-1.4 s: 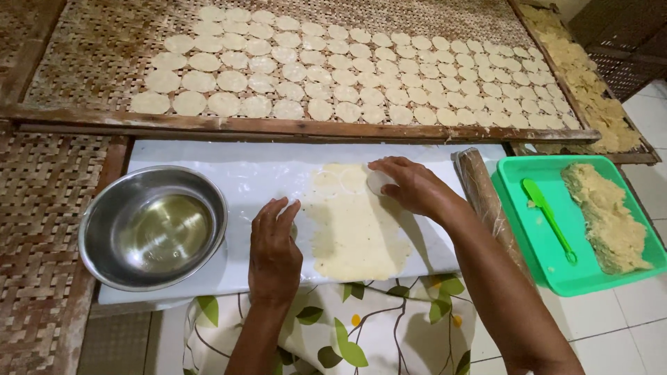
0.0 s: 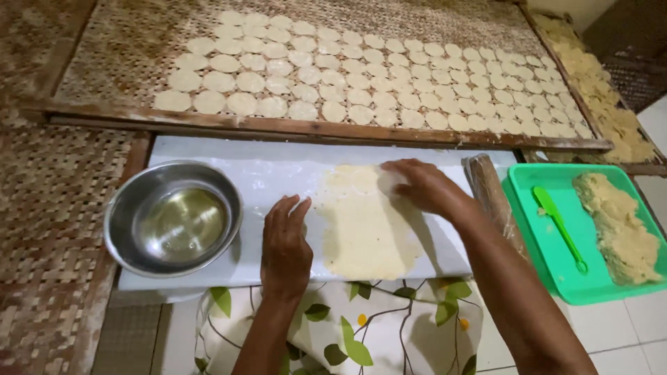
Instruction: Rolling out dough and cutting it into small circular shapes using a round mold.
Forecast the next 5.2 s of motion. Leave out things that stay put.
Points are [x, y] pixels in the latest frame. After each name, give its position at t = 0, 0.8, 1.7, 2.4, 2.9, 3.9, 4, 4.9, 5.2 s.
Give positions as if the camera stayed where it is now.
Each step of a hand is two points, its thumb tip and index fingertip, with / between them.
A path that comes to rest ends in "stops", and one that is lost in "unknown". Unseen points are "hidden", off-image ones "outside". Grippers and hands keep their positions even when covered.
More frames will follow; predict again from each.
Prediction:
small translucent plastic cup mold: [391, 183] [336, 210] [334, 210] [341, 212] [374, 208] [363, 206] [362, 206] [366, 207] [368, 206]
right hand: [396, 189]/[386, 163] [344, 219]/[326, 191] [344, 220]/[325, 192] [351, 216]/[333, 188] [378, 218]/[366, 188] [371, 215]/[352, 189] [372, 216]/[352, 191] [375, 216]/[357, 188] [377, 214]/[362, 186]

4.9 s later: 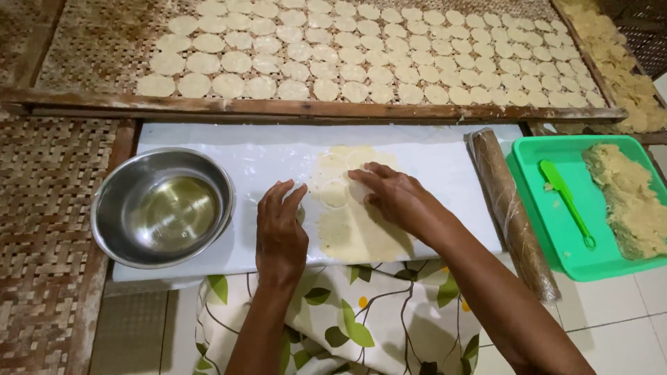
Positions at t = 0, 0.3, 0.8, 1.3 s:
small translucent plastic cup mold: [361, 191] [363, 189] [426, 171] [393, 187]
right hand: [370, 199]/[351, 172] [373, 197]/[356, 169] [434, 179]/[428, 148] [396, 198]/[385, 170]

